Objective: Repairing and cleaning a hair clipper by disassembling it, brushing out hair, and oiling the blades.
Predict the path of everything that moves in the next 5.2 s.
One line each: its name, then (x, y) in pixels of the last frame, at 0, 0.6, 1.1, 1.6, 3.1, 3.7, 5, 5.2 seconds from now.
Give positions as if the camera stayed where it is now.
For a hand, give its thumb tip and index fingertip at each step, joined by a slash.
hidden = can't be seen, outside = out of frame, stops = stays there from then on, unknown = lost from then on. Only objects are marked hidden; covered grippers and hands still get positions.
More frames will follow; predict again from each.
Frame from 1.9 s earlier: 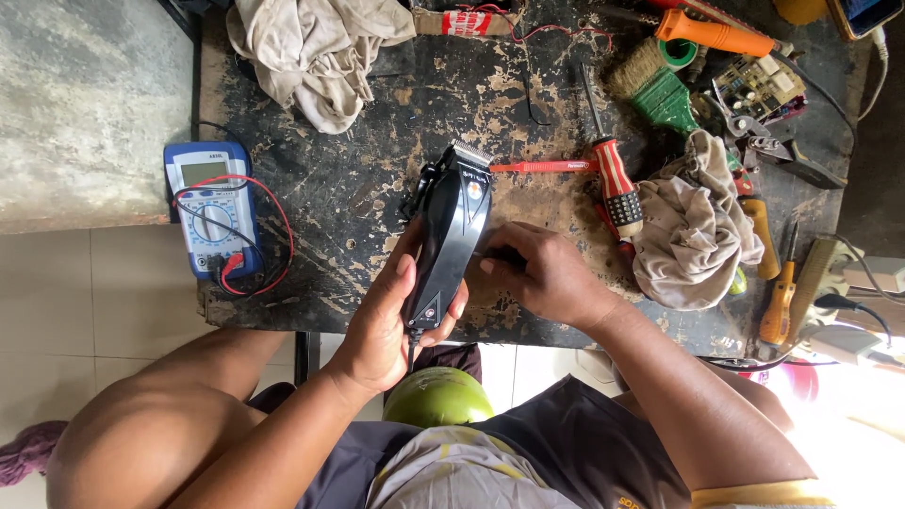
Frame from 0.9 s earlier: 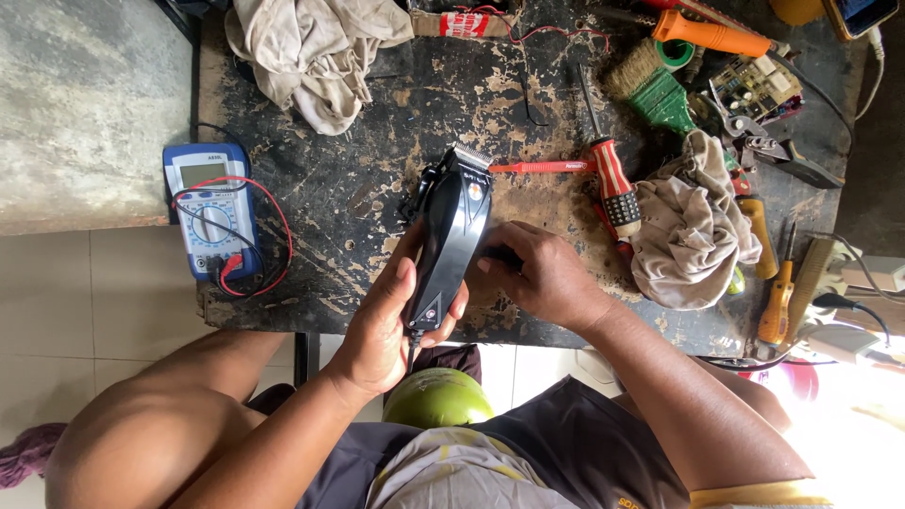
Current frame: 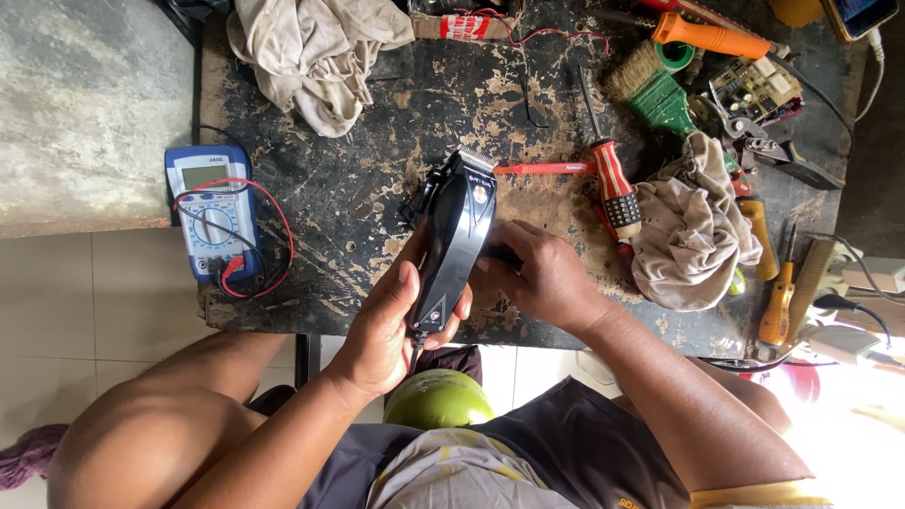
black hair clipper: (452, 242) (445, 239) (447, 238) (430, 230) (429, 236) (430, 240) (439, 243) (438, 242)
black-handled screwdriver: (492, 250) (501, 228) (501, 232) (503, 254) (493, 271) stops
left hand: (411, 263)/(445, 210) (405, 259)/(439, 207) (405, 261)/(441, 210) (393, 251)/(430, 204) (390, 252)/(441, 236) (391, 251)/(433, 214) (394, 285)/(439, 220) (396, 280)/(439, 217)
right hand: (478, 259)/(481, 249) (498, 240)/(510, 222) (489, 237)/(493, 224) (492, 264)/(494, 245) (491, 281)/(491, 267) (488, 278)/(481, 272) (493, 278)/(502, 305) (493, 276)/(498, 302)

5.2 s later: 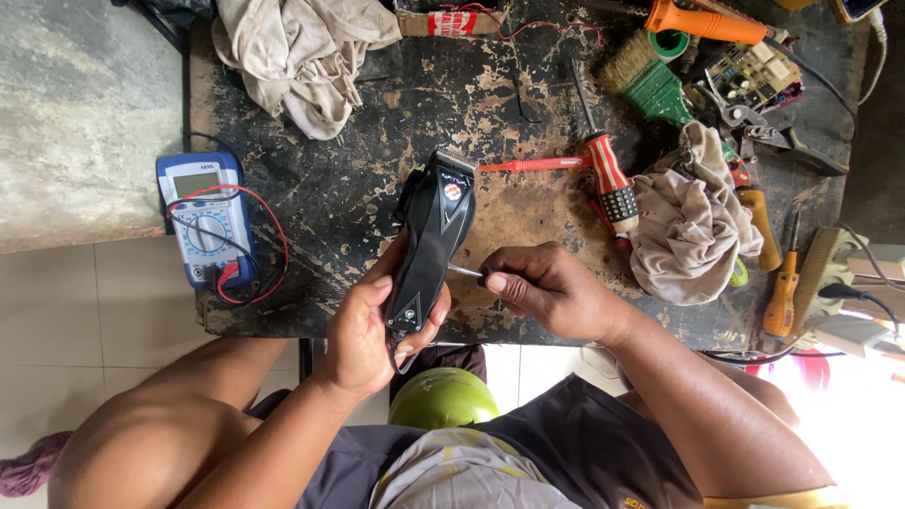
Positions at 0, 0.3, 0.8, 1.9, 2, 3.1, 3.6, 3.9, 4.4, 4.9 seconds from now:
right hand: (488, 275)/(494, 302) (478, 291)/(486, 276) (485, 275)/(489, 290) (492, 276)/(504, 311) (492, 278)/(504, 314) (485, 275)/(503, 309) (486, 274)/(501, 307) (485, 273)/(501, 307) (485, 276)/(500, 306) (475, 289)/(481, 279)

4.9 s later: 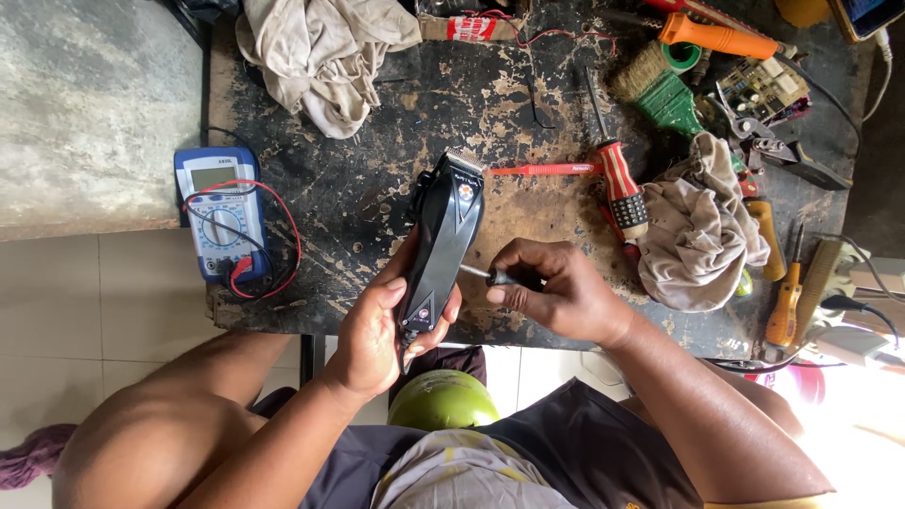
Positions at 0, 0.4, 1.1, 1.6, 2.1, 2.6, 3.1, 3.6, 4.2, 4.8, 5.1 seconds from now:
right hand: (486, 290)/(492, 280) (486, 286)/(486, 284) (485, 285)/(485, 275) (487, 287)/(487, 276) (487, 285)/(487, 275) (485, 287)/(485, 277) (489, 287)/(486, 274) (486, 285)/(484, 275) (485, 285)/(483, 275) (488, 277)/(479, 289) (495, 280)/(492, 304)

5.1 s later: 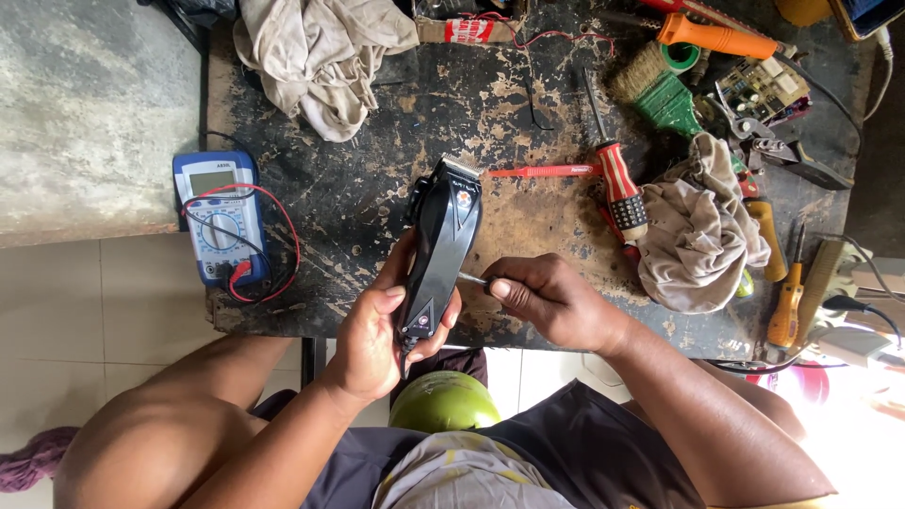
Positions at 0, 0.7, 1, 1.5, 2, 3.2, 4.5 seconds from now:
right hand: (494, 282)/(491, 306) (481, 287)/(482, 270) (490, 277)/(483, 286) (493, 281)/(502, 316) (495, 278)/(517, 321) (499, 280)/(505, 315) (492, 298)/(490, 307)

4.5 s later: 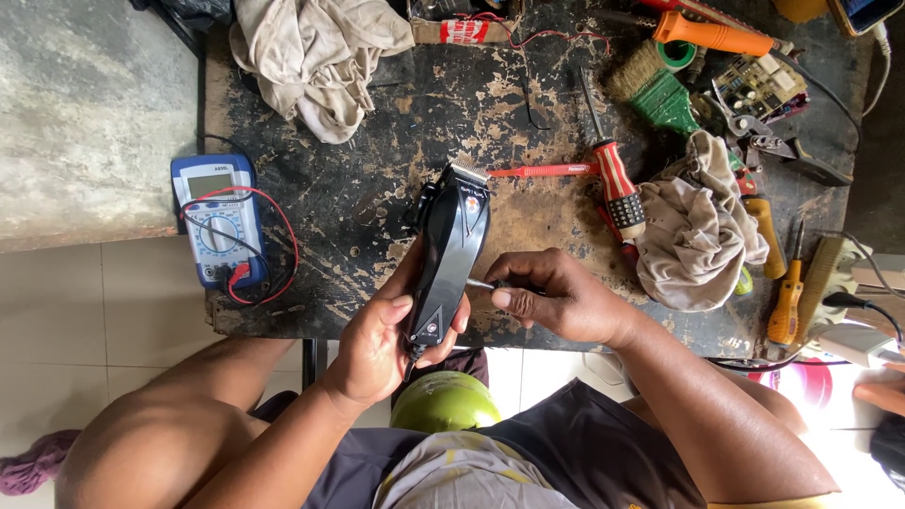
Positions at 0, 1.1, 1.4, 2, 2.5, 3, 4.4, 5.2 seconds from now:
right hand: (490, 298)/(488, 308) (498, 302)/(498, 306) (496, 304)/(497, 305) (494, 302)/(495, 302) (496, 304)/(495, 302) (495, 304)/(493, 301) (490, 279)/(495, 306) (495, 274)/(516, 315)

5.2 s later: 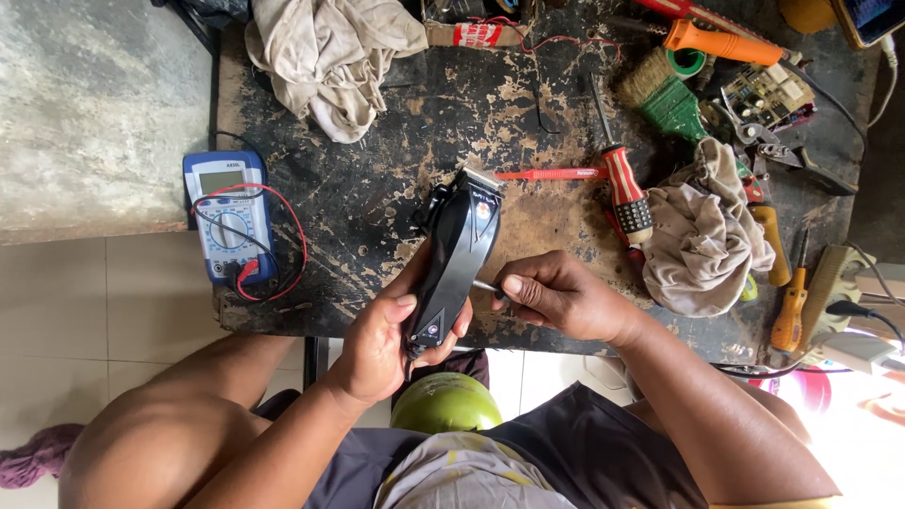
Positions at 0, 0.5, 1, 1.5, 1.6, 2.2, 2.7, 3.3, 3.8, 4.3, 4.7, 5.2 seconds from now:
black hair clipper: (455, 259) (457, 257) (457, 257) (457, 255) (456, 256) (455, 254) (454, 255) (448, 256) (452, 253) (446, 250) (425, 247) (429, 247)
left hand: (413, 302)/(451, 228) (417, 306)/(451, 227) (415, 302)/(447, 230) (418, 303)/(448, 225) (416, 302)/(447, 228) (416, 303)/(448, 225) (412, 301)/(445, 229) (409, 302)/(440, 227) (415, 307)/(444, 229) (410, 300)/(443, 226) (384, 288)/(427, 262) (378, 284)/(418, 307)
right hand: (503, 275)/(523, 316) (504, 276)/(516, 314) (503, 279)/(514, 316) (504, 276)/(514, 313) (502, 277)/(513, 314) (501, 277)/(511, 312) (500, 282)/(513, 314) (490, 287)/(492, 285) (493, 282)/(490, 284) (489, 282)/(487, 283) (490, 287)/(482, 270) (498, 299)/(496, 275)

